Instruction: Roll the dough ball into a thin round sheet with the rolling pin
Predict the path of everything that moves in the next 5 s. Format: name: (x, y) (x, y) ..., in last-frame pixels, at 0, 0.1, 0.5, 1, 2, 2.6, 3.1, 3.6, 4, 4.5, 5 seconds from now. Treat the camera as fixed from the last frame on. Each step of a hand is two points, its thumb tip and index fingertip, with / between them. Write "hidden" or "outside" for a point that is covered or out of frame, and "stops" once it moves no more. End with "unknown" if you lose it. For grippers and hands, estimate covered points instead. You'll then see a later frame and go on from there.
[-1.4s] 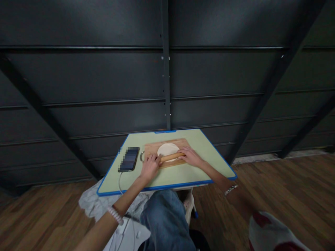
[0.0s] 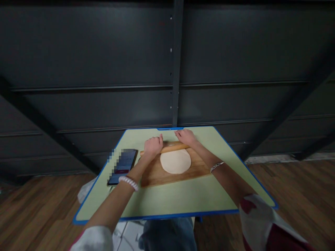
wooden rolling pin: (169, 149) (168, 148) (168, 146) (169, 149) (172, 162) (174, 170) (173, 170) (171, 163) (168, 160) (164, 157) (162, 156)
left hand: (162, 136)/(157, 143) (161, 135)/(157, 142) (158, 136)/(156, 139) (163, 142)/(161, 141) (170, 168)/(165, 156) (169, 190)/(166, 169) (170, 184)/(167, 167) (169, 178)/(167, 160) (167, 170)/(162, 155) (166, 164)/(159, 153) (163, 161)/(157, 154)
right hand: (175, 132)/(178, 135) (175, 131)/(178, 134) (176, 127)/(178, 131) (175, 134)/(174, 134) (188, 159)/(183, 152) (199, 175)/(187, 167) (189, 167)/(183, 159) (177, 156)/(174, 148) (169, 149)/(166, 146) (158, 142)/(158, 139) (153, 138)/(155, 139)

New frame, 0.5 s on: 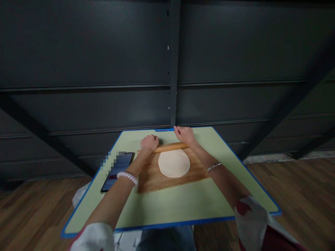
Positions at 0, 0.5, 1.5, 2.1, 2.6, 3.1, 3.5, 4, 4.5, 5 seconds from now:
wooden rolling pin: (166, 148) (167, 151) (170, 165) (173, 174) (172, 174) (169, 166) (166, 163) (162, 160) (160, 158) (164, 158)
left hand: (156, 137)/(154, 140) (162, 143)/(159, 142) (169, 172)/(163, 159) (168, 195)/(164, 173) (168, 189)/(166, 170) (167, 182)/(165, 163) (166, 173)/(160, 157) (165, 167)/(157, 156) (161, 164)/(155, 157) (163, 165)/(155, 156)
right hand: (174, 128)/(177, 132) (173, 135)/(172, 135) (187, 162)/(182, 154) (199, 179)/(186, 170) (188, 170)/(182, 162) (176, 159)/(172, 150) (167, 151)/(165, 148) (155, 143)/(156, 141) (151, 140)/(153, 141) (155, 141)/(157, 142)

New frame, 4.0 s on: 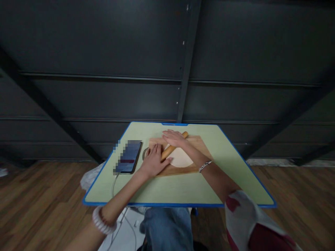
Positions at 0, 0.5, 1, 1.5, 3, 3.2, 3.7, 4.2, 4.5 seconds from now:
wooden rolling pin: (168, 151) (167, 150) (170, 149) (175, 152) (182, 159) (183, 159) (183, 162) (183, 161) (184, 159)
left hand: (171, 158)/(164, 147) (168, 154)/(162, 148) (170, 155)/(162, 147) (179, 161)/(169, 149) (183, 172)/(182, 158) (182, 171)/(181, 157) (180, 175)/(183, 161) (174, 170)/(180, 159) (172, 162)/(175, 156)
right hand: (163, 136)/(163, 134) (159, 132)/(160, 133) (163, 133)/(164, 135) (174, 137)/(171, 137) (198, 151)/(193, 146) (200, 153)/(196, 147) (198, 153)/(196, 151) (198, 157)/(198, 151) (199, 162)/(200, 155)

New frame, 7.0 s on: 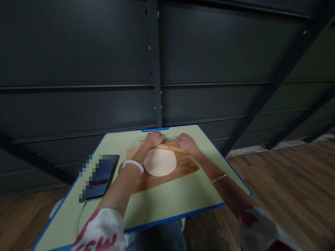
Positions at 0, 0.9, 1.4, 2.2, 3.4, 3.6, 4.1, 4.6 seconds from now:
wooden rolling pin: (165, 146) (164, 156) (163, 163) (158, 169) (153, 175) (155, 174) (158, 171) (157, 161)
left hand: (163, 135)/(160, 137) (158, 150)/(158, 145) (151, 152)/(155, 147) (142, 162)/(147, 156) (138, 178)/(138, 172) (143, 179)/(142, 173) (155, 177)/(145, 163) (150, 157)/(138, 151)
right hand: (178, 137)/(179, 138) (169, 157)/(176, 150) (173, 172)/(173, 159) (168, 180)/(166, 173) (171, 179)/(169, 172) (175, 175)/(172, 167) (173, 166)/(169, 156) (168, 147)/(167, 146)

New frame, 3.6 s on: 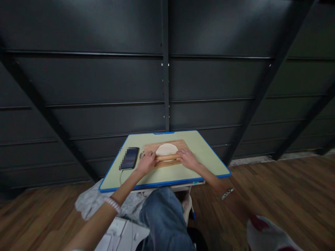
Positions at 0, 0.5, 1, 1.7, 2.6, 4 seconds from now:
wooden rolling pin: (164, 158) (166, 157) (165, 153) (163, 150) (164, 147) (166, 155)
left hand: (156, 161)/(156, 157) (164, 160)/(158, 151) (161, 148)/(153, 145) (157, 140)/(154, 146) (153, 137)/(151, 140) (165, 157)/(163, 150)
right hand: (177, 159)/(176, 154) (176, 153)/(174, 148) (173, 142)/(173, 143) (167, 138)/(171, 142) (165, 136)/(168, 139) (180, 153)/(178, 150)

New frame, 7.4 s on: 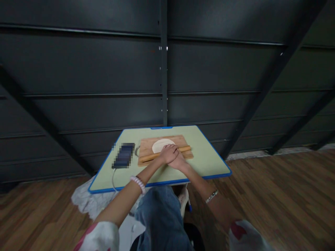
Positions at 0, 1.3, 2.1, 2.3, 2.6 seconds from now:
left hand: (178, 150)/(180, 149) (172, 148)/(175, 148) stops

